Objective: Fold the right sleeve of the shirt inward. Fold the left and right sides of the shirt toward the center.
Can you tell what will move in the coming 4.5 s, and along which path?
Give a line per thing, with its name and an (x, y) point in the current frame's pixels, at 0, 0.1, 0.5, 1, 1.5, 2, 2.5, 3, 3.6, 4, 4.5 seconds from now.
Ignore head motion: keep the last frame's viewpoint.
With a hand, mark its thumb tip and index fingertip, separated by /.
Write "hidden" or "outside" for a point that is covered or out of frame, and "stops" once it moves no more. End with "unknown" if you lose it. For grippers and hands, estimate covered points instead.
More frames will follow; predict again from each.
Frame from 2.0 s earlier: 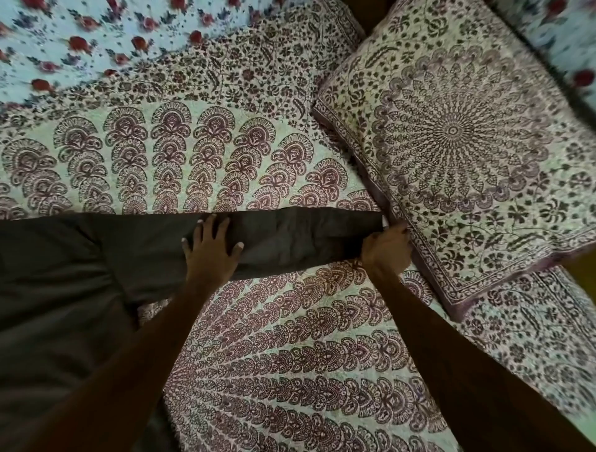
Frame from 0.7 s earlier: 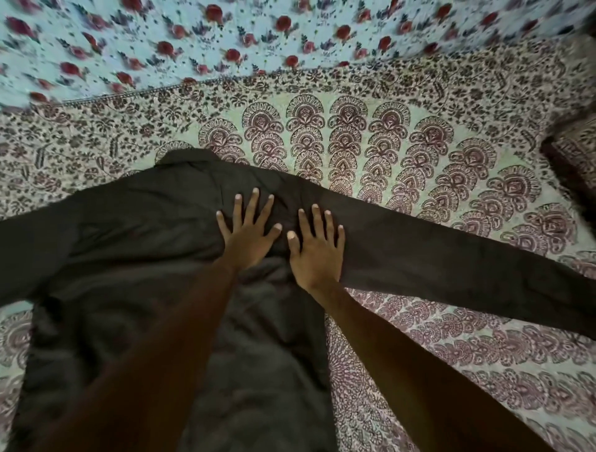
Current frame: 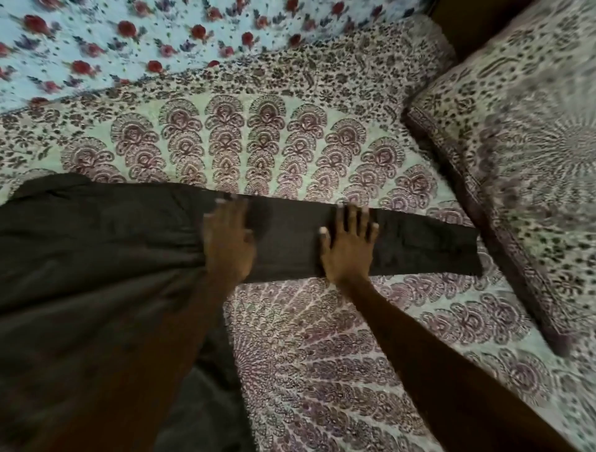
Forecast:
dark brown long-sleeved shirt: (107, 345) (119, 340) (150, 328) (188, 328) (102, 388) (33, 421) (18, 425) (81, 378) (15, 391) (2, 397) outside
left hand: (247, 234)/(244, 200) (299, 240)/(299, 214) (321, 248)/(319, 217) (350, 253)/(349, 232) (225, 298)/(234, 290) (188, 365)/(192, 329) (153, 351)/(176, 339) (178, 215)/(188, 190) (117, 188)/(122, 179) (63, 217)/(74, 212) (43, 215)/(63, 205)
right hand: (324, 227)/(340, 206) (308, 232)/(315, 208) (395, 239)/(408, 218) (432, 253)/(433, 241) (315, 318)/(310, 312) (212, 343)/(225, 336) (230, 364)/(243, 370) (207, 309)/(223, 297) (135, 349)/(140, 308) (80, 368)/(88, 321) (53, 383)/(69, 330)

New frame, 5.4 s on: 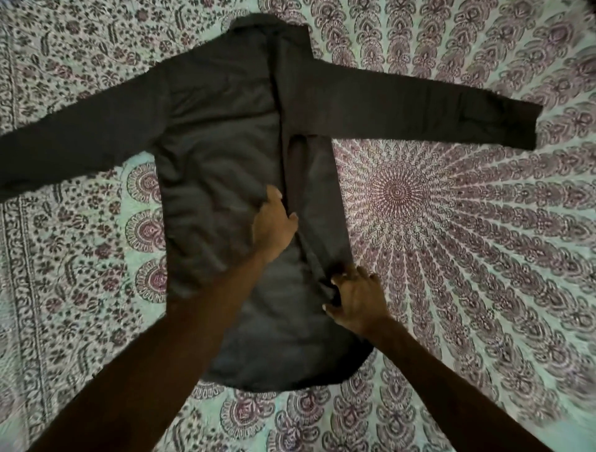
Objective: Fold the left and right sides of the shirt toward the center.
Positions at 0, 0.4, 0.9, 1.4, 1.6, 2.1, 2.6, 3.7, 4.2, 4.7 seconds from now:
dark brown long-sleeved shirt: (251, 186) (254, 206) (254, 226) (249, 221) (250, 217) (241, 198) (250, 165) (258, 155) (258, 159) (253, 175)
left hand: (295, 212)/(277, 196) (297, 275)/(291, 274) (301, 298)/(294, 300) (292, 314)/(284, 318) (296, 314)/(282, 326) (285, 194)/(277, 187) (296, 134)/(285, 110) (282, 83)/(279, 72) (287, 127)/(277, 102) (273, 139)/(277, 117)
right hand: (322, 304)/(331, 282) (308, 359)/(306, 325) (323, 378)/(322, 360) (316, 374)/(314, 370) (314, 363)/(314, 364) (331, 206)/(326, 207) (340, 142)/(341, 126) (366, 90)/(380, 75) (326, 109)/(326, 110) (356, 166)/(351, 128)

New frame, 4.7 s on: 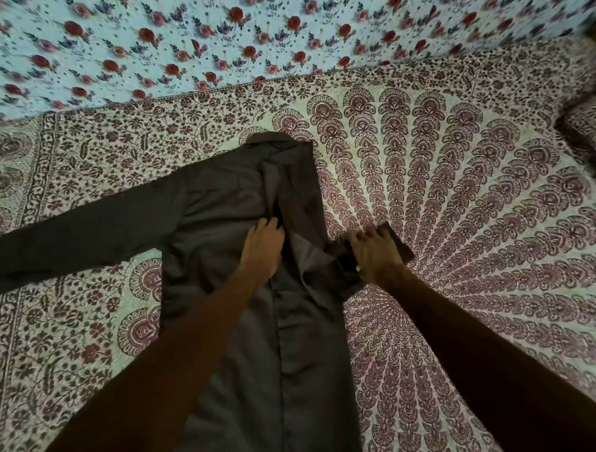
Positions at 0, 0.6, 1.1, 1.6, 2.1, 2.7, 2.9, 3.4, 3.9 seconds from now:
dark brown long-sleeved shirt: (256, 284) (254, 299) (246, 305) (251, 295) (253, 298) (250, 282) stops
left hand: (278, 242)/(283, 221) (252, 247)/(258, 253) (291, 281)/(290, 284) (272, 276)/(272, 292) (257, 240)/(256, 257) (263, 226)/(262, 236) (264, 229)/(264, 234) (268, 224)/(265, 229) (266, 224)/(265, 220)
right hand: (358, 270)/(353, 233) (327, 339)/(316, 334) (316, 389)/(306, 385) (317, 416)/(327, 411) (319, 299)/(328, 292) (290, 165)/(295, 171) (316, 176)/(312, 180) (313, 166)/(317, 174) (325, 189)/(325, 192)

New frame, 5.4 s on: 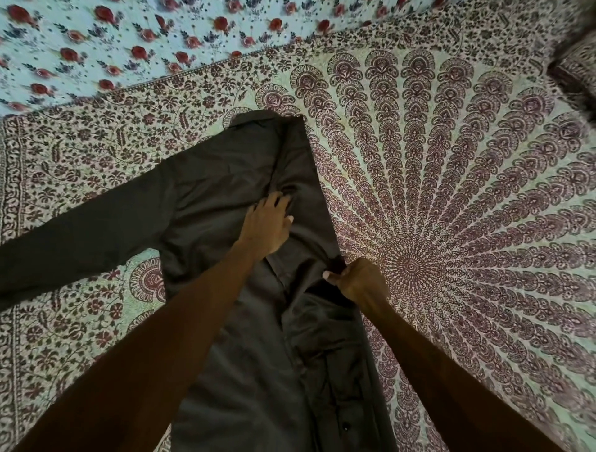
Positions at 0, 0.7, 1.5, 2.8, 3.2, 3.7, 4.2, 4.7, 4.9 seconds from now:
dark brown long-sleeved shirt: (261, 275) (266, 283) (269, 292) (262, 283) (262, 285) (263, 291) (250, 286) (242, 274) (257, 275)
left hand: (290, 216)/(287, 195) (285, 270)/(278, 278) (299, 346)/(296, 359) (280, 268)/(265, 233) (284, 269)/(267, 232) (268, 256)/(259, 233) (155, 219)/(153, 211) (147, 180)/(140, 179) (161, 166)/(152, 171)
right hand: (323, 272)/(346, 276) (341, 334)/(351, 331) (360, 409)/(382, 395) (310, 370)/(323, 337) (310, 377)/(322, 349) (302, 337)/(314, 327) (180, 286)/(195, 285) (160, 285)/(172, 289) (200, 280)/(206, 282)

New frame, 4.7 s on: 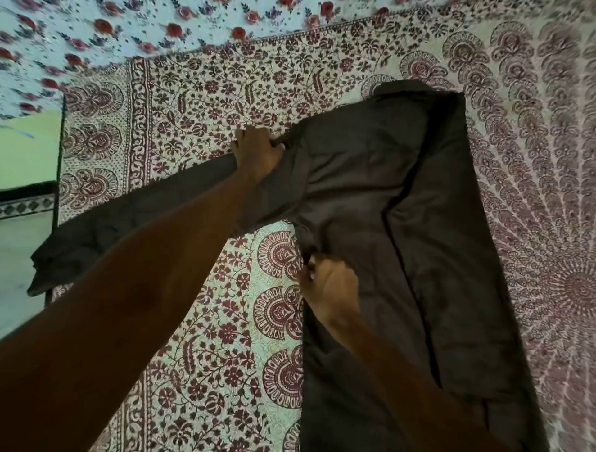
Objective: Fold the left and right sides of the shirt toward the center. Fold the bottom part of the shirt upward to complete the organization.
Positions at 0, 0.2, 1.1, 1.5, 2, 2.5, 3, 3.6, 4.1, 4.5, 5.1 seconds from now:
dark brown long-sleeved shirt: (396, 266) (414, 270) (439, 272) (443, 273) (453, 295) (463, 313) (470, 316) (470, 315) (466, 312) (451, 292) (437, 282)
left hand: (283, 145)/(272, 142) (305, 130)/(287, 135) (430, 120)/(420, 118) (409, 180)/(401, 159) (419, 392)/(405, 391) outside outside outside (419, 400)/(421, 404) (306, 243)/(300, 221) (285, 208)/(283, 215)
right hand: (305, 263)/(312, 268) (348, 264)/(352, 268) (472, 282)/(470, 275) (452, 297)/(474, 286) (452, 394)/(479, 375) (476, 389)/(477, 377) (475, 436)/(482, 417) outside (470, 415)/(479, 401) (369, 273)/(367, 279) (335, 215)/(330, 221)

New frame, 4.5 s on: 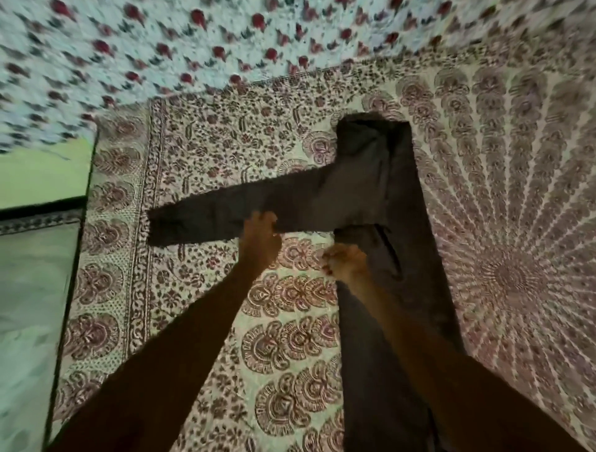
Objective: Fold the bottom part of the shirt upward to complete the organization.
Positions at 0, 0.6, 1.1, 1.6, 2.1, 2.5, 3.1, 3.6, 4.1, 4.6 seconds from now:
dark brown long-sleeved shirt: (391, 275) (376, 264) (380, 275) (397, 287) (392, 279) (388, 279) (379, 263) (378, 263) (385, 268) (384, 274)
left hand: (277, 236)/(273, 220) (260, 208)/(262, 216) (336, 229)/(342, 236) (353, 231)/(357, 230) (361, 237)/(353, 237) (364, 191)/(351, 191) (343, 160)/(339, 160) (344, 149)/(328, 143) (342, 219)/(334, 226) (343, 250)/(341, 259)
right hand: (326, 260)/(322, 263) (297, 213)/(294, 218) (339, 321)/(339, 312) (384, 395)/(384, 372) (379, 388)/(386, 374) (396, 268)/(400, 274) (398, 218)/(397, 222) (400, 217)/(396, 224) (400, 225)/(404, 235) (406, 232)/(406, 243)

